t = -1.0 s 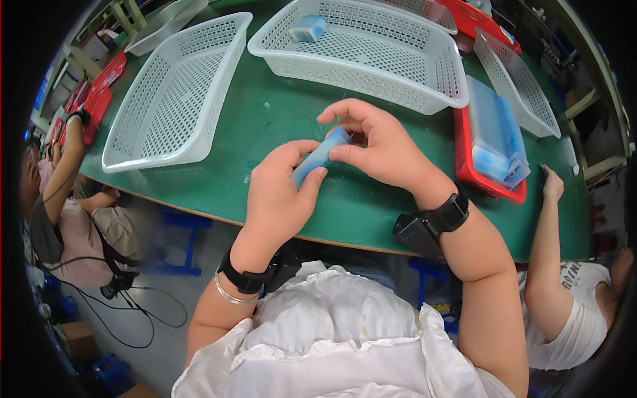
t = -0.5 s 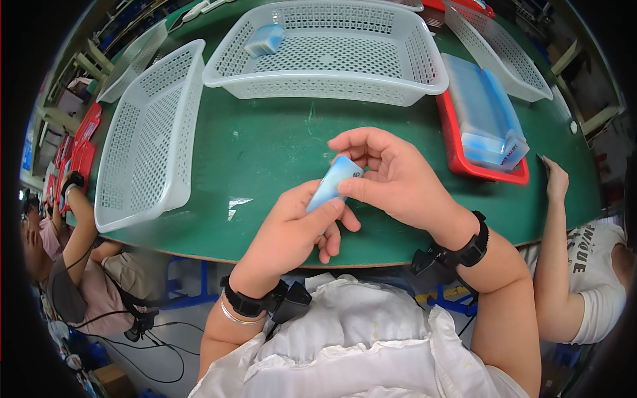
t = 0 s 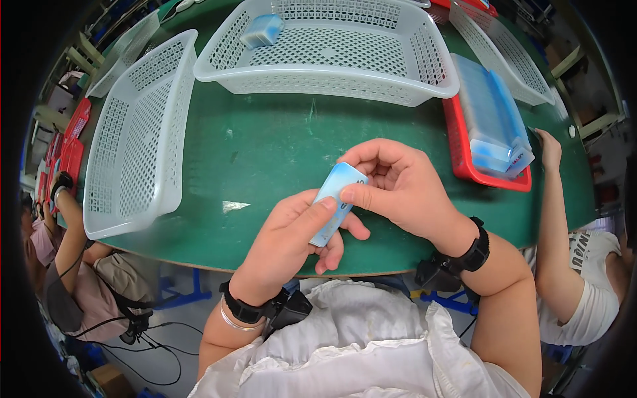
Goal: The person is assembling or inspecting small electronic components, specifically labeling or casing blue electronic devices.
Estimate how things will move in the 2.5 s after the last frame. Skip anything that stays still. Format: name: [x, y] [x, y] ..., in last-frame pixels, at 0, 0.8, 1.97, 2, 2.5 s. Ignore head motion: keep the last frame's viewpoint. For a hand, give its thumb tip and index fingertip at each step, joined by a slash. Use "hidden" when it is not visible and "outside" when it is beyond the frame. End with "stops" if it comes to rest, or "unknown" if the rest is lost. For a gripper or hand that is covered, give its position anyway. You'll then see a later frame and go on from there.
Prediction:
small blue and white plastic sleeve: [335, 203] [342, 195] [366, 205] [369, 205] [307, 194]
left hand: [330, 194]/[354, 203] [341, 204]/[360, 203] [356, 219]/[380, 204] [358, 217]/[381, 202] [287, 171]/[343, 183]
right hand: [345, 191]/[340, 165] [362, 192]/[358, 158] [377, 204]/[372, 168] [377, 204]/[373, 166] [340, 230]/[316, 148]

